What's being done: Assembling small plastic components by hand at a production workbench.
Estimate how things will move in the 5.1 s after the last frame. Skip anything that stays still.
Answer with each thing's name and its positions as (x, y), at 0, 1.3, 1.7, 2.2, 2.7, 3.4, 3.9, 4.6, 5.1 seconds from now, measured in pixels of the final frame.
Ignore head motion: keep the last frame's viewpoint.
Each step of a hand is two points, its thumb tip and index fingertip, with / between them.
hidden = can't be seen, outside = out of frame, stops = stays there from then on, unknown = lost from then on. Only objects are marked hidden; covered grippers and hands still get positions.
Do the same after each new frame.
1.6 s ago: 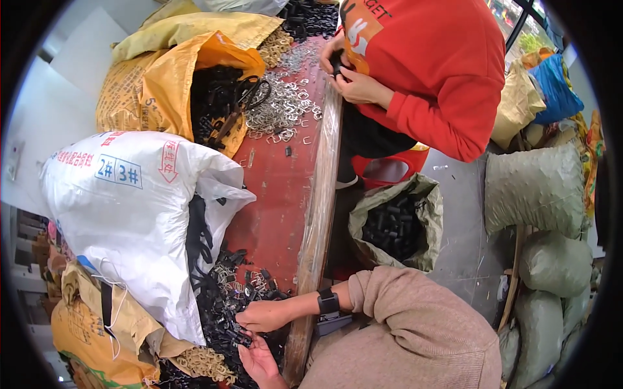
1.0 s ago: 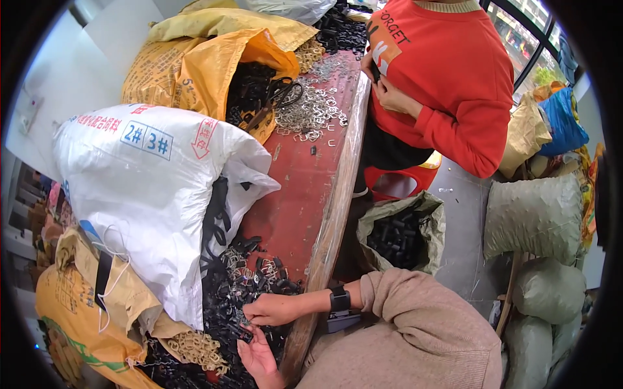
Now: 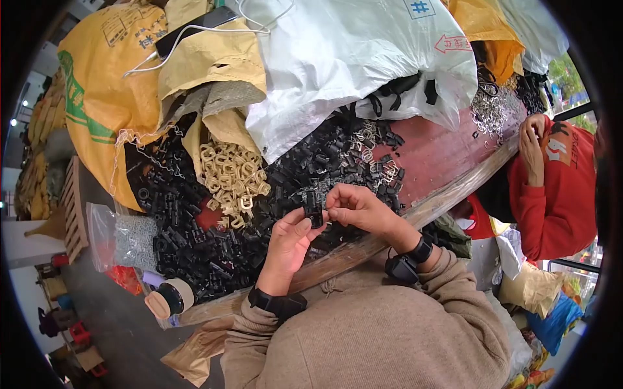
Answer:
black plastic core piece: (313, 209) (321, 215) (324, 217) (309, 228) (275, 233) (293, 232) (295, 232) (285, 223) (290, 227)
U-shaped metal clip: (325, 216) hidden hidden (318, 236) hidden hidden hidden hidden hidden
beige plastic clip: hidden hidden hidden hidden hidden (293, 242) (297, 238) (287, 230) (291, 234)
left hand: (305, 221)/(313, 207) (312, 225)/(319, 214) (318, 229)/(324, 219) (302, 239)/(308, 226) (268, 245)/(274, 231) (286, 248)/(290, 230) (292, 245)/(296, 230) (279, 231)/(292, 225) (283, 236)/(294, 229)
right hand: (330, 213)/(329, 207) (333, 225)/(335, 220) (334, 229)/(336, 226) (325, 230)/(332, 224) (275, 183)/(271, 177) (295, 240)/(300, 238) (296, 237)/(305, 230) (298, 182)/(297, 175) (308, 181)/(304, 175)

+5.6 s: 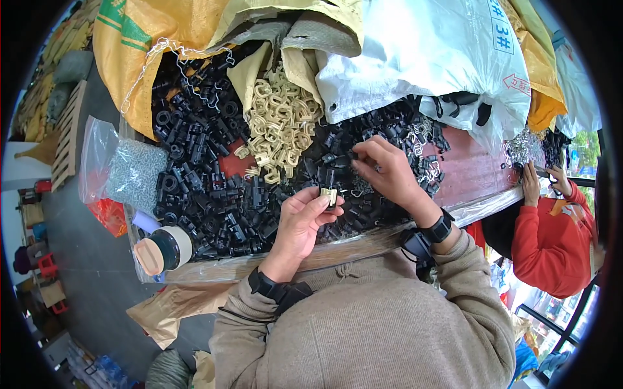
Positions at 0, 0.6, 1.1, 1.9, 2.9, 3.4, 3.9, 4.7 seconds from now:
black plastic core piece: (329, 188) (323, 188) (339, 191) (349, 207) (325, 203) (348, 205) (358, 218) (360, 225)
beige plastic clip: (329, 196) (324, 196) (339, 198) (346, 211) (325, 204) (348, 205) (359, 219) (362, 226)
small black plastic button: (353, 156) (358, 163) (351, 191) hidden hidden hidden hidden hidden
black cylindrical handle with strap: hidden hidden hidden hidden (462, 106) (439, 176) (388, 219) (383, 227)
left hand: (322, 197)/(331, 192) (317, 199)/(326, 191) (333, 202)/(339, 192) (342, 211)/(352, 204) (320, 202)/(325, 193) (347, 208)/(351, 195) (359, 224)/(362, 211) (366, 231)/(366, 217)
right hand: (360, 164)/(360, 155) (362, 162)/(363, 164) (356, 189)/(355, 190) (359, 208)/(362, 203) (451, 110)/(471, 100) (458, 154)/(432, 161) (383, 235)/(380, 204) (381, 246)/(371, 220)

